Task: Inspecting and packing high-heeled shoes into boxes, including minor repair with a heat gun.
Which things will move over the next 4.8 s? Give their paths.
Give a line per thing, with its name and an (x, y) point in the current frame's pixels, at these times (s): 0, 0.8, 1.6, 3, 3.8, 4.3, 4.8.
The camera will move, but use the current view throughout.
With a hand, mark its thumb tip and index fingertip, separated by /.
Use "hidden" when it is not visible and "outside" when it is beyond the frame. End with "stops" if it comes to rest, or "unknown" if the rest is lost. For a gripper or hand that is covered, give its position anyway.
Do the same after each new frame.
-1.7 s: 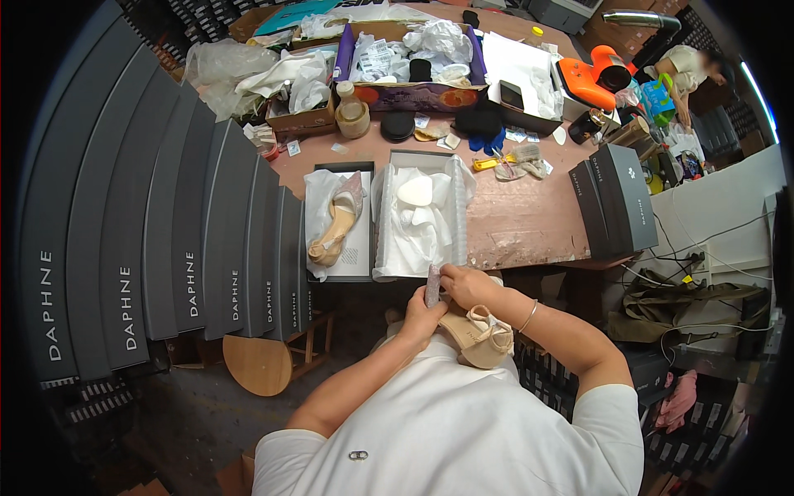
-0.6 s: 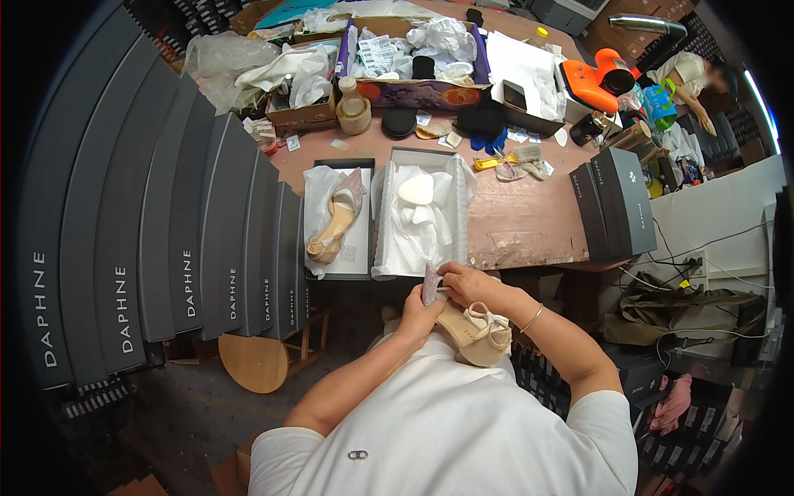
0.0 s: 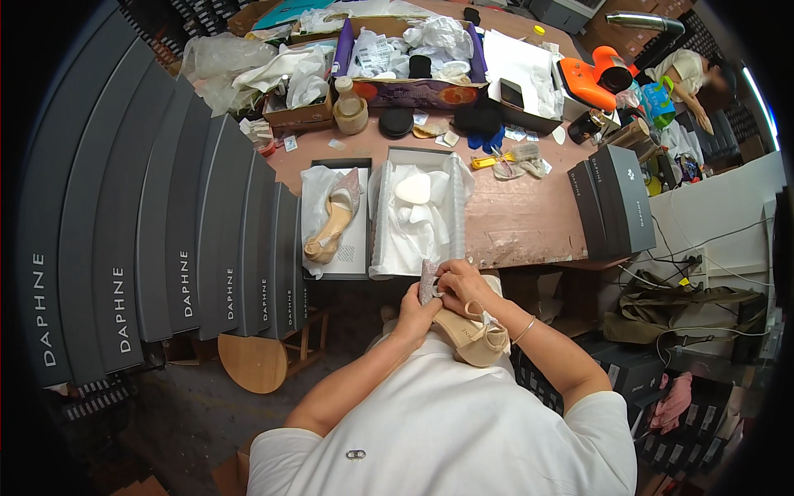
beige high-heeled shoe with glitter toe: (457, 326) (453, 326) (452, 322) (465, 323) (463, 321) (466, 317) (473, 315)
left hand: (439, 300)/(434, 283) (436, 301)/(431, 282) (440, 299)/(435, 282) (450, 298)/(449, 277) (452, 295)/(451, 277) (453, 289)/(453, 271) (450, 239)/(466, 244)
right hand: (444, 298)/(442, 290) (444, 299)/(442, 290) (485, 305)/(486, 298) (462, 294)/(455, 285) (504, 304)/(509, 301) (478, 317)/(471, 309) (451, 322)/(456, 285)

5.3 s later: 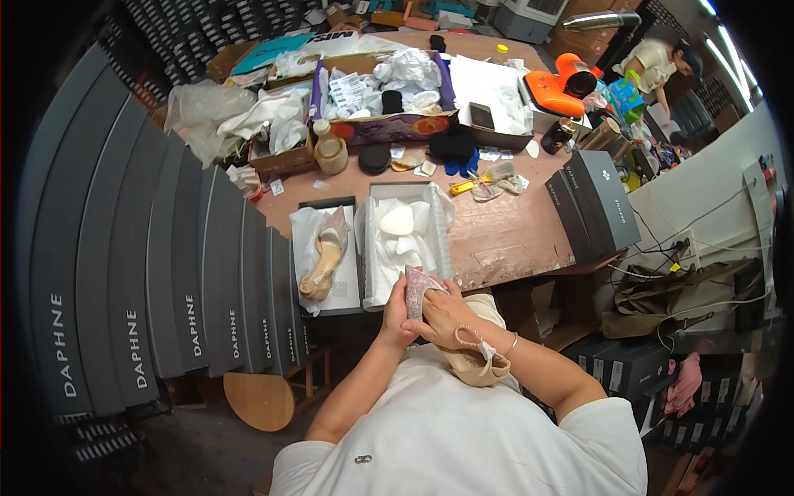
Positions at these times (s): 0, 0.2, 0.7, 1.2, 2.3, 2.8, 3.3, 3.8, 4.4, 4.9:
beige high-heeled shoe with glitter toe: (449, 335) (444, 338) (421, 314) (445, 312) (526, 115) (538, 61) (526, 56) (546, 54) (561, 52) (561, 53)
left hand: (406, 274)/(428, 275) (397, 280)/(421, 282) (379, 273)/(404, 272) (411, 257)/(436, 260) (521, 102)/(520, 106) (525, 49)/(514, 48) (506, 46)/(498, 46) (498, 13)/(506, 23) (510, 15)/(520, 23) (512, 16)/(524, 25)
right hand: (405, 325)/(418, 302) (396, 326)/(416, 312) (454, 285)/(449, 289) (423, 306)/(421, 288) (534, 95)/(535, 88) (560, 65)/(562, 59) (556, 62)/(551, 58) (578, 57)/(577, 55) (595, 55)/(597, 52) (597, 54)/(598, 51)

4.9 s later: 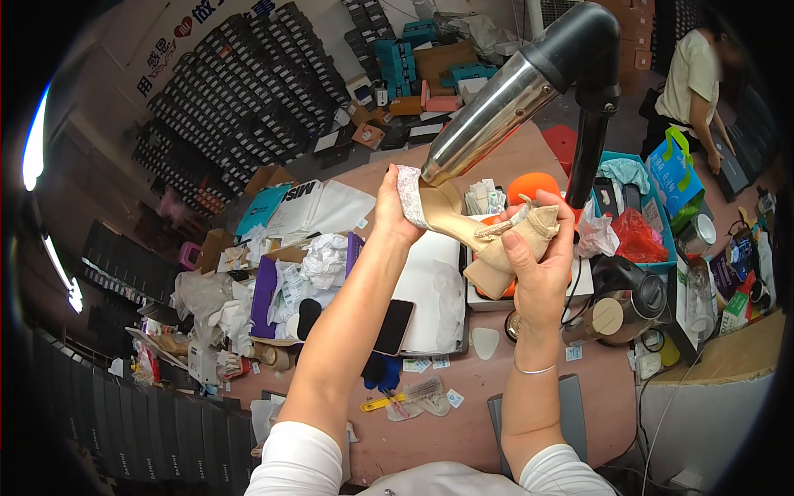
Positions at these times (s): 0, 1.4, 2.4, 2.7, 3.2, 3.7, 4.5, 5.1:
beige high-heeled shoe with glitter toe: (464, 226) (469, 223) (479, 204) (480, 204) (483, 204) (484, 204) (485, 204) (442, 261)
right hand: (506, 233)/(536, 196) (495, 242)/(546, 181) (507, 235)/(565, 180) stops

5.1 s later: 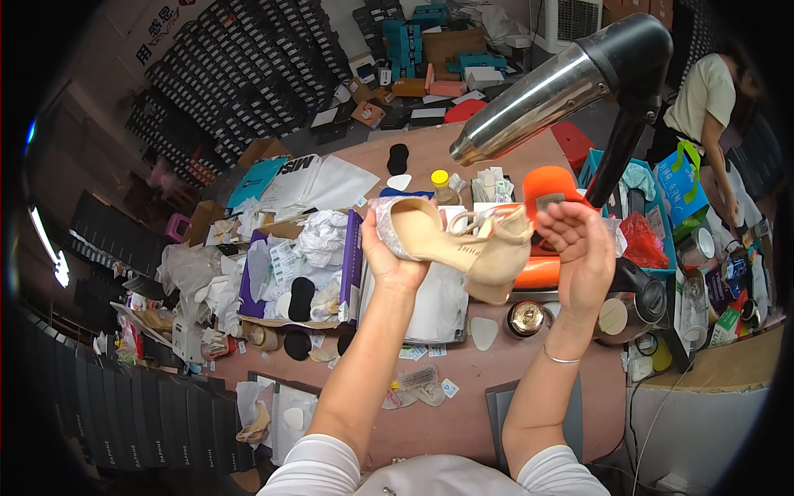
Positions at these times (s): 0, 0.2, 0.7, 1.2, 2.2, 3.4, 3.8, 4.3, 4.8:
beige high-heeled shoe with glitter toe: (452, 248) (393, 332) (354, 398) (314, 453) (281, 482) (303, 482) (300, 445) (312, 450) (288, 475)
left hand: (369, 212)/(410, 196) (327, 280)/(367, 268) (298, 370)/(326, 359) (285, 408)/(307, 404) (248, 437)/(261, 439) (276, 464)/(297, 454) (280, 441)/(295, 433) (306, 459)/(295, 445) (284, 475)/(279, 466)
right hand: (579, 222)/(560, 206) (476, 252)/(493, 238) (493, 259)/(503, 226) (307, 467)/(306, 446) (256, 482)/(267, 462) (283, 476)/(287, 471) (304, 433)/(306, 418) (291, 424)/(290, 421) (307, 422)/(307, 398)

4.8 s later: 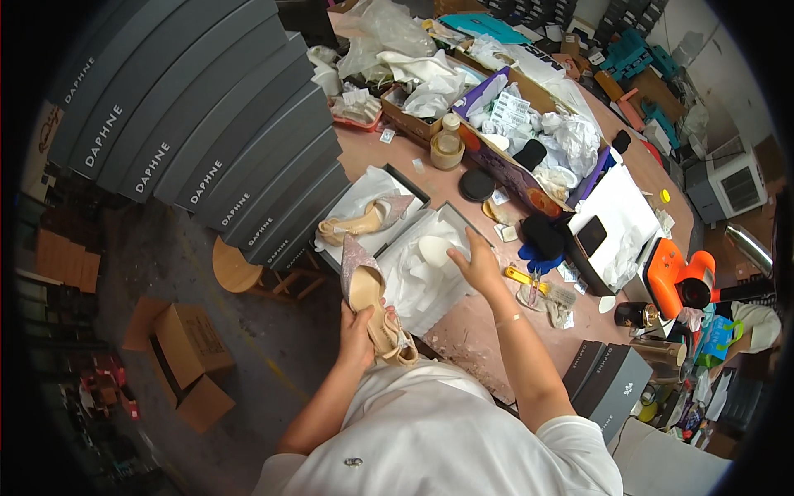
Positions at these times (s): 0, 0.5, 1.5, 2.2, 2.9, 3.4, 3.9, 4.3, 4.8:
beige high-heeled shoe with glitter toe: (373, 309) (414, 327) (399, 325) (409, 337) (408, 319) (502, 335) (483, 327) (501, 312) (473, 304)
beige high-heeled shoe with glitter toe: (363, 222) (363, 222) (363, 222) (363, 222) (363, 222) (363, 222) (356, 214) (409, 252) (421, 282)
white foam toe insert: (434, 250) (414, 290) (387, 296) hidden hidden hidden (486, 321) (504, 313) (475, 304)
left hand: (372, 307)/(363, 292) (391, 309)/(398, 298) (375, 309)/(399, 304) (387, 310)/(403, 304) (385, 300)/(404, 294) (395, 232)/(390, 216) (348, 233)/(348, 211) (402, 287)/(400, 254) (448, 326)/(447, 302)
right hand: (444, 262)/(459, 239) (401, 320)/(409, 314) (397, 299)/(384, 272) (387, 297)/(362, 271) (404, 298)/(402, 277) (503, 303)/(516, 281) (475, 359)/(489, 329) (488, 352)/(500, 317) (457, 347)/(472, 311)

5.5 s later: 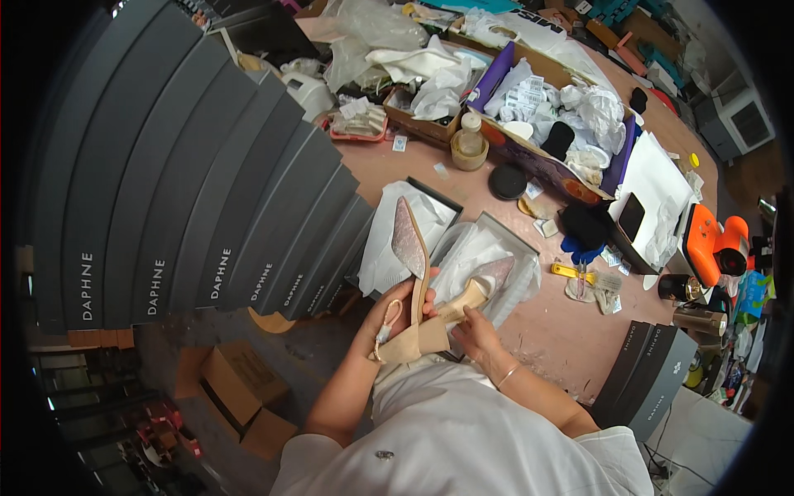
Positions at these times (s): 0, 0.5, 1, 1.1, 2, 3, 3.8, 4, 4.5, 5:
beige high-heeled shoe with glitter toe: (413, 295) (406, 294) (468, 341) (475, 349) (488, 331) (496, 320) (550, 306) (536, 321) (495, 328) hidden
beige high-heeled shoe with glitter toe: (469, 295) (471, 291) (526, 357) (526, 365) (541, 349) (558, 332) stops
white tissue shoe bag: (385, 238) (385, 238) (385, 238) (385, 238) (385, 238) (385, 238) (451, 243) (461, 256) (493, 306) (487, 293)
left hand: (411, 278)/(434, 272) (399, 277)/(421, 272) (468, 338)/(486, 332) (475, 345)/(490, 341) (491, 321)/(497, 330) (504, 332)/(482, 289) (451, 226)/(433, 234) (443, 254)/(440, 248) (452, 335)/(480, 310) (503, 371)/(533, 354)
right hand: (465, 305)/(461, 306) (465, 306)/(473, 295) (531, 357)/(518, 353) (531, 363)/(519, 360) (541, 365)/(530, 336) (551, 337)/(574, 310) (567, 372)/(525, 344) (566, 387)/(523, 352) (506, 356)/(493, 321) (484, 336)/(489, 311)

